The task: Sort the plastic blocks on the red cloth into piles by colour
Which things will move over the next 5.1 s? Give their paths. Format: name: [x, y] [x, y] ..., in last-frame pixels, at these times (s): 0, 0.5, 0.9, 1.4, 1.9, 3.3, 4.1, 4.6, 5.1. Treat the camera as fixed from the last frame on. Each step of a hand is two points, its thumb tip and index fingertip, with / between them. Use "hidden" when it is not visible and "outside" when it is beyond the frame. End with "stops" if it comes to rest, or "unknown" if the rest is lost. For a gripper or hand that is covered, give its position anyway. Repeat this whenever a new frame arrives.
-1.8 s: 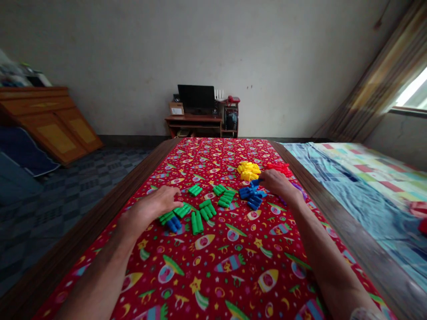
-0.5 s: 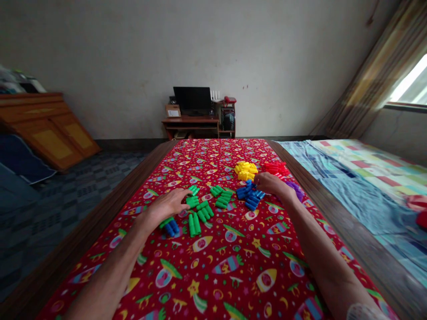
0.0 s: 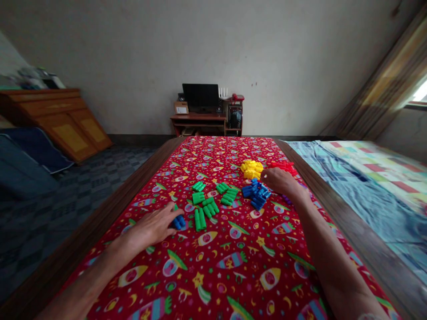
green plastic block: [175, 209] [180, 207] [183, 207] [187, 208] [196, 215] hidden hidden hidden hidden
green plastic block: [228, 199] [228, 199] [228, 199] [226, 201] [228, 213] hidden hidden hidden hidden
blue plastic block: [179, 222] [218, 195] [246, 191] hidden hidden hidden hidden hidden hidden
left hand: [171, 230]/[180, 217] [221, 199]/[220, 191] [202, 181]/[205, 182] [193, 183]/[198, 178] [215, 195]/[221, 192] [213, 204]/[217, 194] [208, 207]/[219, 206] [210, 203]/[215, 194] [219, 205]/[220, 194]
right hand: [264, 178]/[263, 181] [223, 199]/[218, 197] [245, 182]/[241, 185] [224, 193]/[222, 187] [221, 205]/[218, 193] [230, 222]/[221, 218] [223, 214]/[212, 206] [273, 217]/[265, 210] [269, 218]/[261, 210]

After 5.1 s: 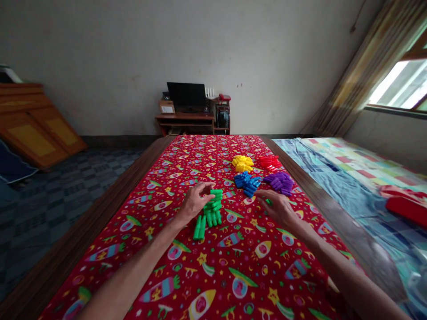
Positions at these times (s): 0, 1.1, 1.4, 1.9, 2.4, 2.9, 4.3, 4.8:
green three-peg plastic block: [213, 218] [213, 218] [213, 218] [213, 218] [213, 218] [213, 218] [234, 217] [270, 211]
left hand: [215, 195]/[215, 186] [232, 206]/[230, 203] [227, 203]/[226, 203] [201, 202]/[205, 189] [229, 212]/[231, 200] [212, 212]/[214, 206] [232, 214]/[231, 211] [201, 230]/[205, 224]
right hand: [260, 201]/[253, 195] [254, 206]/[246, 198] [246, 212]/[241, 207] [266, 197]/[262, 197] [242, 219]/[237, 214] [267, 206]/[267, 206] [238, 220]/[235, 216] [290, 212]/[287, 213]

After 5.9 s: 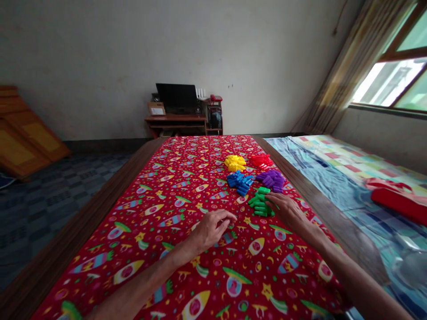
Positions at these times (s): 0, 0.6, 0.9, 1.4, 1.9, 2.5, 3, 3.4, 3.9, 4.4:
left hand: [228, 220]/[236, 223] [227, 222]/[234, 226] [227, 224]/[233, 229] [227, 225]/[233, 229] [227, 225]/[233, 229] [226, 225]/[233, 229] [226, 225]/[233, 229] [220, 218]/[227, 222] [133, 191]/[131, 186] unknown
right hand: [267, 203]/[263, 202] [271, 195]/[266, 192] [262, 190]/[259, 196] [260, 200]/[256, 194] [257, 206]/[254, 197] [287, 232]/[283, 204] [274, 221]/[276, 195] [293, 171]/[290, 180] [294, 168]/[290, 175] [294, 168]/[290, 175]

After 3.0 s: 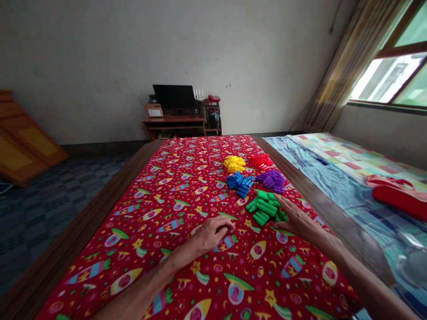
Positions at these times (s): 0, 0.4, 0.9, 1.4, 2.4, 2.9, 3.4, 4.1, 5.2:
bunch of yellow plastic blocks: [234, 164] [234, 164] [234, 164] [234, 164] [234, 164] [234, 164] [234, 166] [195, 183] [197, 187]
bunch of red plastic blocks: [261, 163] [261, 163] [261, 163] [261, 163] [261, 163] [261, 163] [253, 162] [224, 178] [216, 185]
bunch of blue plastic blocks: [240, 184] [240, 184] [240, 184] [240, 184] [240, 184] [229, 190] [222, 199] stops
bunch of purple plastic blocks: [271, 180] [271, 180] [271, 180] [271, 180] [271, 180] [243, 183] [238, 184] stops
left hand: [227, 229]/[234, 233] [221, 222]/[228, 226] [131, 196]/[130, 190] unknown
right hand: [276, 223]/[277, 196] [294, 171]/[291, 180] [295, 168]/[291, 175] [295, 168]/[291, 175] [292, 166]/[282, 167] [253, 162]/[243, 166] [257, 148]/[252, 154] [216, 150]/[215, 157] [232, 172]/[225, 171]

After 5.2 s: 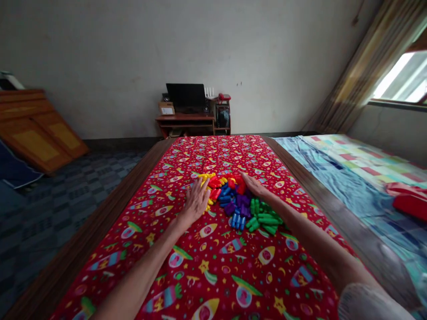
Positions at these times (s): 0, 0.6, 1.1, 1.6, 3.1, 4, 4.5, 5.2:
left hand: [209, 191]/[209, 179] [281, 233]/[280, 225] [220, 205]/[222, 197] [182, 208]/[186, 192] [166, 173]/[164, 165] [167, 225]/[159, 196] [182, 173]/[176, 161] [199, 175]/[203, 170]
right hand: [242, 173]/[235, 171] [287, 211]/[281, 200] [215, 178]/[210, 179] [201, 157]/[200, 158] [182, 163]/[181, 161] [209, 175]/[207, 171] [209, 176]/[204, 174] [220, 170]/[215, 171]

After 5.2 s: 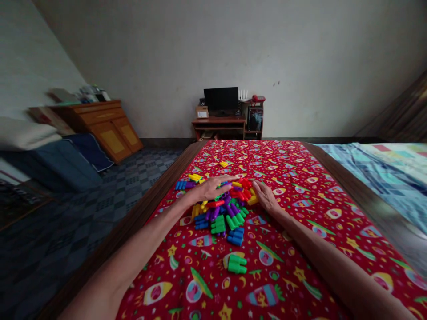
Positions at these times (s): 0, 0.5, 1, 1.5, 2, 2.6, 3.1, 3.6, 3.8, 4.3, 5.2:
left hand: [228, 185]/[233, 178] [221, 179]/[225, 177] [236, 159]/[238, 160] [240, 202]/[244, 185] [246, 238]/[242, 198] [266, 279]/[283, 251] [245, 192]/[244, 175] [226, 183]/[228, 177] [225, 182]/[227, 176] [222, 179]/[226, 174] [225, 181]/[230, 179]
right hand: [253, 182]/[246, 181] [277, 170]/[264, 173] [291, 167]/[278, 171] [277, 169]/[264, 172] [272, 171]/[265, 178] [294, 294]/[276, 258] [288, 175]/[282, 168] [270, 162]/[264, 163] [262, 158]/[258, 164] [242, 161]/[240, 164] [272, 196]/[272, 192]

